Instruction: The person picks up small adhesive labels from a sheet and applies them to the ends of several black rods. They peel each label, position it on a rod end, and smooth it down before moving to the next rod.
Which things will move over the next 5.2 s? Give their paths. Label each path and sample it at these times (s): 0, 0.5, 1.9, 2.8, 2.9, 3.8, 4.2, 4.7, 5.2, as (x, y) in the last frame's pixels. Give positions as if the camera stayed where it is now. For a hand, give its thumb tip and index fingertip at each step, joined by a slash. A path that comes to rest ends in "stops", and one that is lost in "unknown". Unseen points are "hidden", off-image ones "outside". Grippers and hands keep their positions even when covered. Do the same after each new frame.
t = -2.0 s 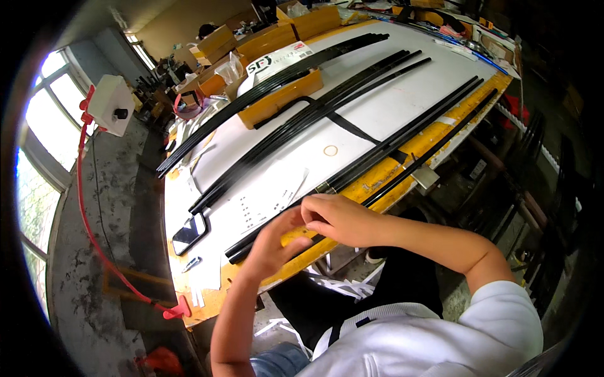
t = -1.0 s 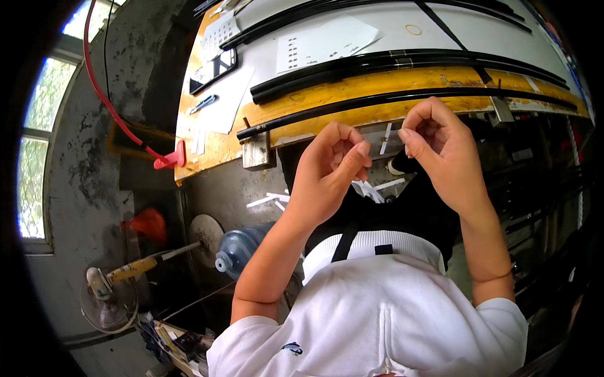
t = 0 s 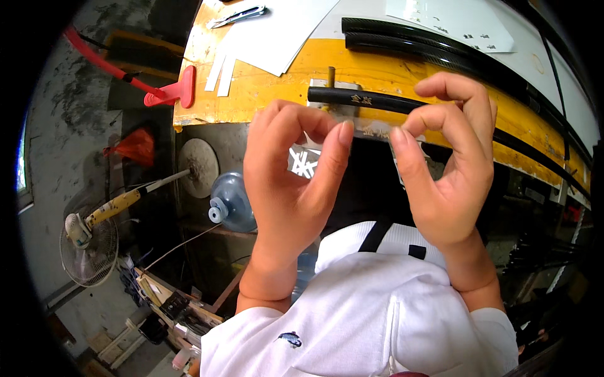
black rod with gold lettering: (514, 143) (514, 143) (521, 158) (515, 153) stops
clear adhesive label with gold characters: (373, 130) (358, 108) (368, 120) (362, 105) stops
left hand: (347, 132)/(332, 137) (327, 111)/(315, 112) (307, 92)/(312, 83) (335, 106)/(321, 113) (335, 107)/(320, 114) (339, 108)/(319, 115) stops
right hand: (408, 133)/(419, 134) (390, 115)/(396, 112) (397, 120)/(402, 115) (387, 113)/(389, 106) (385, 114)/(387, 105) (391, 119)/(392, 108) (388, 118)/(388, 107) (395, 120)/(395, 112) (397, 120)/(397, 111)

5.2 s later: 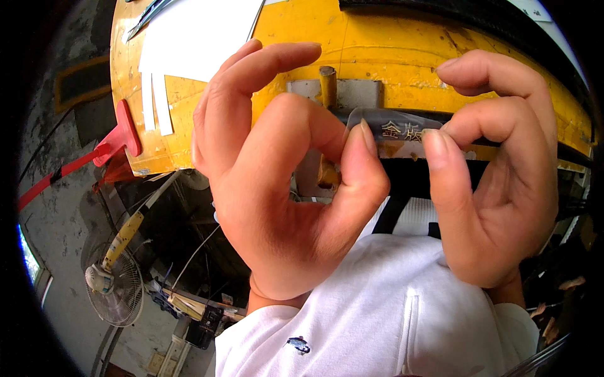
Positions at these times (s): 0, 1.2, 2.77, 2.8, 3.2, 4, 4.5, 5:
clear adhesive label with gold characters: (394, 127) (393, 126) (380, 121) (385, 123) (388, 119) (521, 289) (571, 267) (568, 264)
left hand: (355, 128)/(316, 149) (359, 131)/(322, 149) (336, 126)/(320, 139) (336, 125)/(320, 139) (333, 121)/(317, 136) (469, 305)/(493, 268) (541, 288)/(536, 276) (532, 287)/(534, 277)
right hand: (448, 145)/(454, 138) (440, 137)/(447, 133) (428, 146)/(411, 112) (444, 151)/(421, 113) (465, 141)/(458, 108) unknown

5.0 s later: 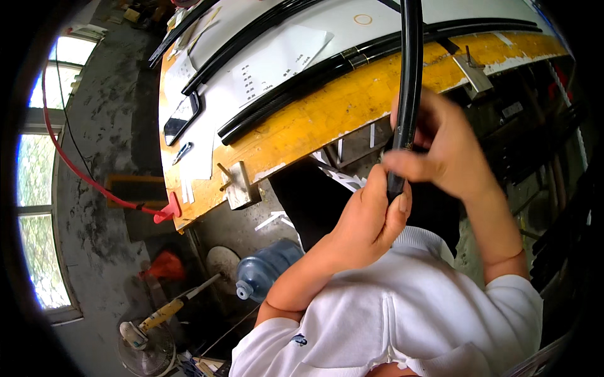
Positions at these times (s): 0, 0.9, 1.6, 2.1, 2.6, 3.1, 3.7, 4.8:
black rod with gold lettering: (412, 42) (436, 36) (437, 44) (452, 48) (454, 51) (451, 46) (475, 39) (436, 73)
clear adhesive label with gold characters: (400, 143) (394, 165) (384, 181) hidden hidden hidden hidden hidden
left hand: (406, 199)/(399, 191) (392, 215)/(382, 218) (376, 222)/(373, 214) (329, 230)/(320, 223) (287, 252)/(278, 247) (293, 256)/(286, 251) (298, 256)/(292, 251) (294, 262)/(292, 257)
right hand: (386, 151)/(398, 120) (407, 60)/(405, 62) (386, 121)/(405, 102) (429, 64)/(430, 65) (444, 43)/(441, 56) (430, 53)/(431, 66) (452, 46)/(449, 56) (417, 79)/(414, 83)

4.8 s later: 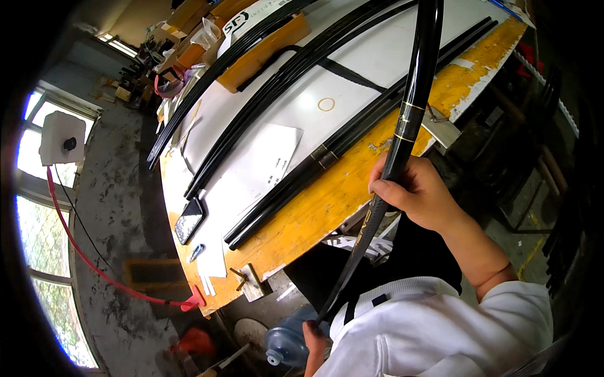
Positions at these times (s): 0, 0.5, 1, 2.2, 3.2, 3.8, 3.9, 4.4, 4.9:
black rod with gold lettering: (408, 127) (407, 135) (447, 154) (440, 118) (330, 169) (311, 85) (311, 84) (297, 93) (298, 89)
clear adhesive label with gold characters: hidden hidden hidden (350, 241) hidden (243, 152) stops
left hand: (317, 328)/(314, 324) (321, 327)/(316, 327) (365, 274)/(353, 256) (325, 277)/(320, 261) (240, 295)/(230, 278) (220, 272)/(220, 269) (220, 274)/(222, 270) (227, 274)/(229, 270) (231, 275)/(232, 271)
right hand: (372, 187)/(373, 187) (386, 188)/(383, 184) (400, 207)/(400, 186) (462, 28)/(457, 34) (422, 31)/(417, 38) (354, 38)/(359, 44) (347, 41)/(351, 47) (323, 56)/(329, 61) (321, 57)/(330, 62)

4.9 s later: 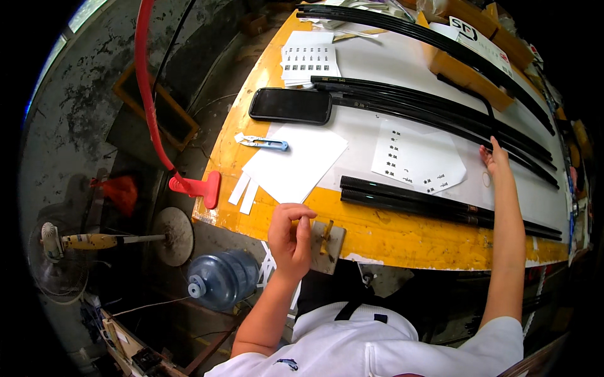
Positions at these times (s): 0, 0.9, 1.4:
black rod with gold lettering: (462, 131) (471, 142) (471, 142)
right hand: (490, 135)/(487, 142) (414, 105)/(420, 101) (295, 123)/(294, 84)

